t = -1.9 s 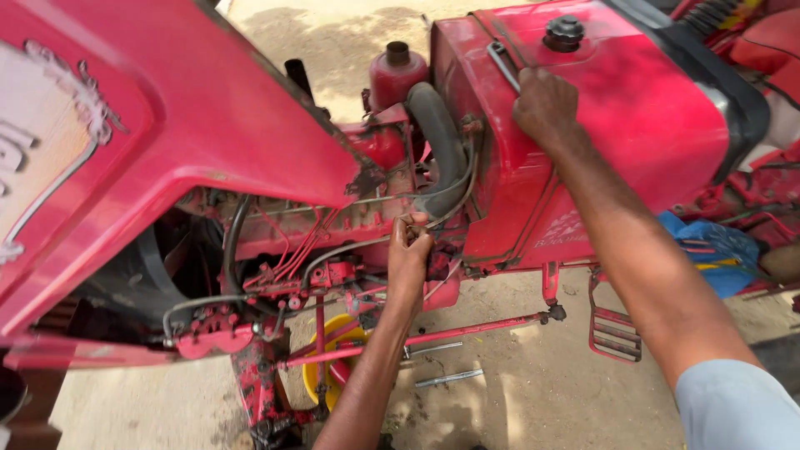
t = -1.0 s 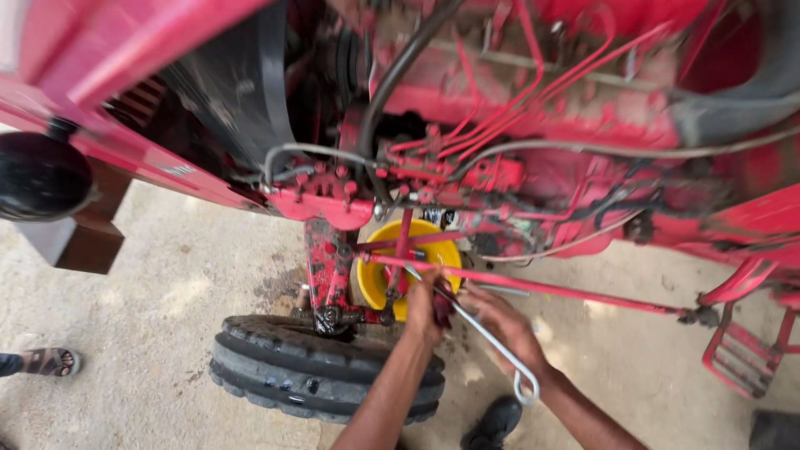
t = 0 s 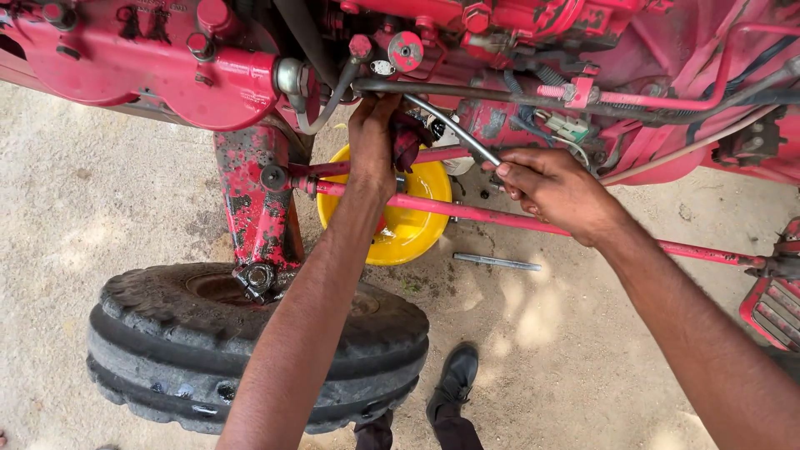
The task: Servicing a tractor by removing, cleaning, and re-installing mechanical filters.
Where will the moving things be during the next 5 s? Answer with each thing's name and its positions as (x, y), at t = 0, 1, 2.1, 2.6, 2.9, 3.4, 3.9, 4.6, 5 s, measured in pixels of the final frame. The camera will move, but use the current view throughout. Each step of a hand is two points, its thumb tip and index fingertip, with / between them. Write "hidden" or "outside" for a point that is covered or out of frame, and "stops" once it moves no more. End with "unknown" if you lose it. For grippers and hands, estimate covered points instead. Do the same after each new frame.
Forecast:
metal rod with looped end: (465, 138) (397, 241) (234, 397) hidden hidden hidden hidden hidden hidden
maroon rag: (406, 140) (378, 230) (332, 261) (527, 279) (750, 266) outside outside outside outside
left hand: (392, 94)/(401, 94) (383, 179)/(383, 170) (326, 223)/(335, 213) (523, 220)/(557, 198) (780, 191)/outside outside outside outside outside
right hand: (503, 172)/(486, 173) (418, 300)/(406, 293) (394, 290)/(392, 288) (560, 219)/(546, 211) outside outside outside outside outside

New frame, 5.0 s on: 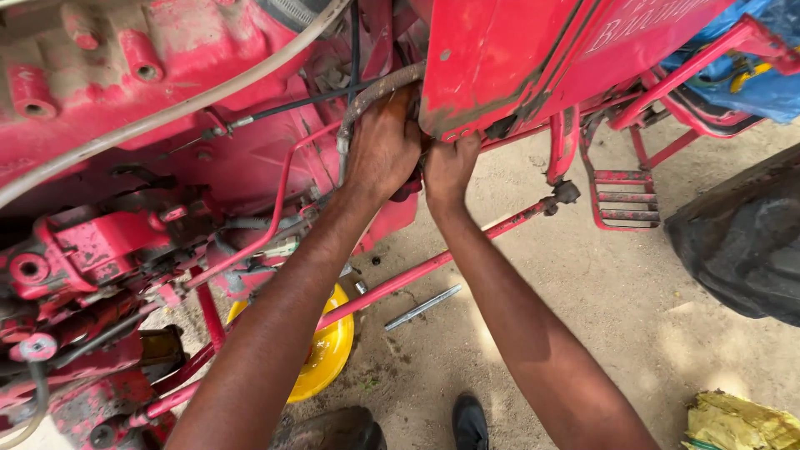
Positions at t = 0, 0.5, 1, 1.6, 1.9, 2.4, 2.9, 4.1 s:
left hand: (404, 120)/(414, 82) (404, 116)/(415, 87) (402, 119)/(411, 86) (398, 130)/(409, 91) (395, 131)/(406, 89) (394, 136)/(407, 89) (393, 133)/(407, 87) (389, 135)/(403, 94)
right hand: (441, 113)/(429, 114) (441, 116)/(430, 112) (439, 114)/(428, 109) (454, 109)/(440, 101) (446, 117)/(430, 127) (452, 115)/(434, 128) (461, 109)/(438, 114) (440, 116)/(425, 123)

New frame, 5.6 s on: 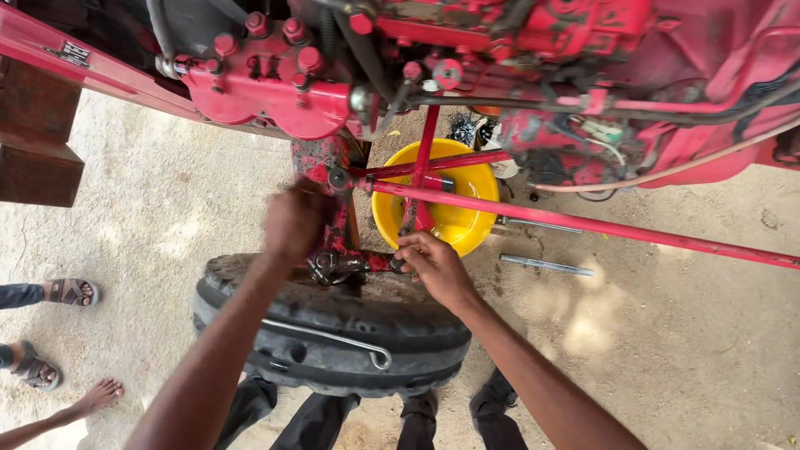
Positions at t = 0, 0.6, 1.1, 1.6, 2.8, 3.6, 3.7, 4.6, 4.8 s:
left hand: (319, 189)/(320, 191) (388, 180)/(383, 163) (460, 105)/(446, 98) (465, 84)/(444, 81) (452, 68)/(432, 62) stops
right hand: (405, 251)/(399, 244) (447, 181)/(437, 179) (477, 210)/(471, 213) (470, 88)/(439, 86) (453, 59)/(432, 50) (461, 60)/(432, 52) (457, 46)/(424, 49) (451, 59)/(431, 45) (457, 45)/(426, 48)

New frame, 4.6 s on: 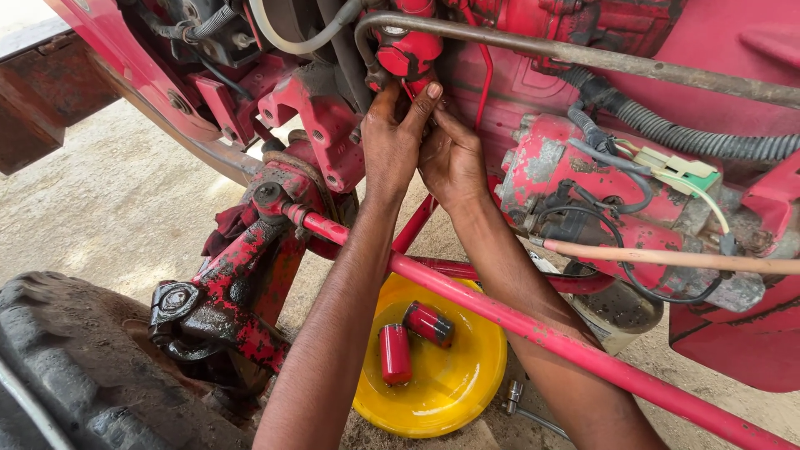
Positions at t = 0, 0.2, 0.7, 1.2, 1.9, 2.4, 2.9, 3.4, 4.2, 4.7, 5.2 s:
small red metal filter cup: (418, 93) (418, 93) (415, 89) (418, 87) (419, 86) (417, 86) (424, 92) (433, 136) (440, 327) (446, 318) (445, 307)
small mesh strainer element: hidden hidden hidden hidden hidden hidden hidden (433, 116) (441, 318) (446, 309) (445, 300)
left hand: (438, 87)/(421, 93) (438, 88)/(422, 95) (437, 83)/(421, 89) (437, 81)/(421, 88) (437, 79)/(420, 84) (438, 81)/(422, 86) (446, 93)/(434, 83) (427, 86)/(428, 77) unknown
right hand: (444, 106)/(428, 87) (455, 89)/(419, 83) (449, 93)/(420, 79) (452, 86)/(422, 85) (451, 87)/(427, 84) (445, 85)/(421, 83) (452, 92)/(416, 83) (456, 140)/(439, 135) (446, 338)/(440, 313) (444, 336)/(445, 306) (440, 322)/(441, 294)

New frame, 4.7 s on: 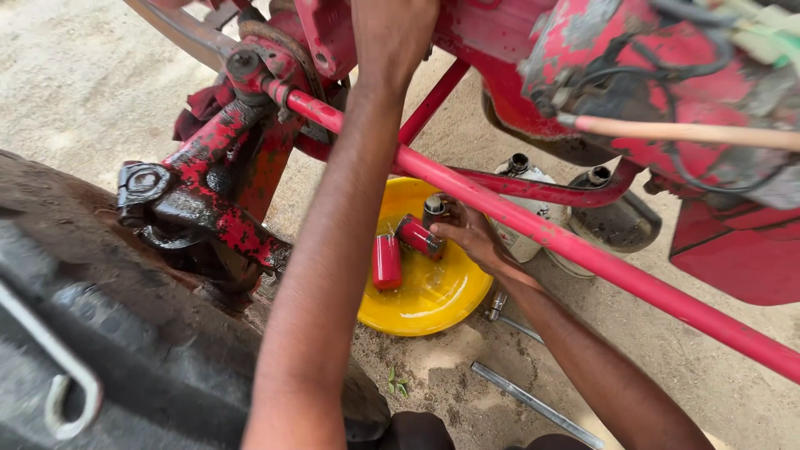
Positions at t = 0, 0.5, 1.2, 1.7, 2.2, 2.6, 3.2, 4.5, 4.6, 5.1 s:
small red metal filter cup: (435, 212) (434, 202) (425, 215) (421, 211) (419, 209) (420, 211) (436, 215) (438, 200) (439, 201) (446, 193)
small mesh strainer element: (435, 202) (436, 195) (427, 209) (438, 185) (454, 179) (465, 196) (463, 212) hidden hidden (469, 195)
right hand: (432, 229)/(434, 200) (428, 216)/(431, 189) (429, 216)/(428, 199) (454, 185)/(445, 170) (463, 175)/(452, 166) (462, 180)/(454, 185) (436, 195)/(440, 204) (441, 192)/(441, 182) (442, 192)/(442, 182) (452, 179)/(446, 183)

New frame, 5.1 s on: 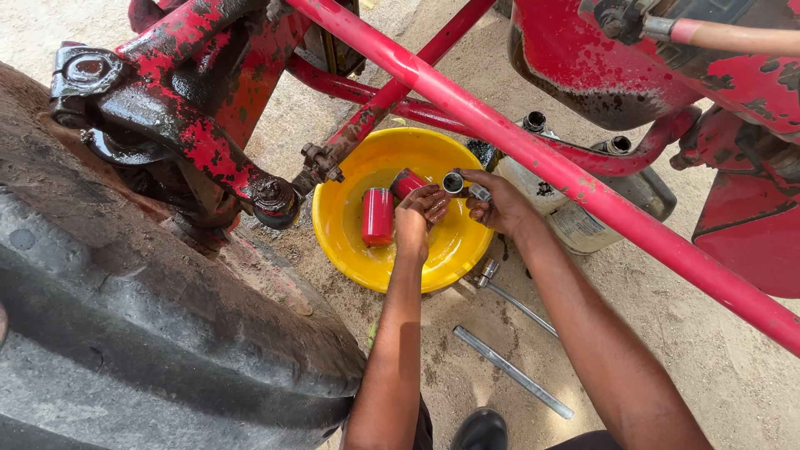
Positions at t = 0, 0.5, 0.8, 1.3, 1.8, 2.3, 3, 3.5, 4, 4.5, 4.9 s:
small red metal filter cup: (455, 185) (421, 187) (305, 97) (168, 9) (151, 75) (330, 155) (376, 232) (407, 224) stops
small mesh strainer element: (479, 193) (451, 194) (344, 117) (349, 146) (353, 170) (357, 192) (416, 211) (438, 218) stops
left hand: (428, 195)/(435, 185) (426, 199)/(431, 195) (411, 201)/(413, 190) (312, 174)/(304, 151) (286, 171)/(270, 143) (315, 216)/(280, 181) (382, 244)/(367, 219) outside outside outside outside
right hand: (465, 171)/(458, 174) (440, 172)/(429, 169) (304, 74)/(293, 51) (126, 29)/outside (103, 99)/(54, 45) (306, 193)/(313, 141) (416, 257)/(415, 234) (459, 15)/outside outside outside outside

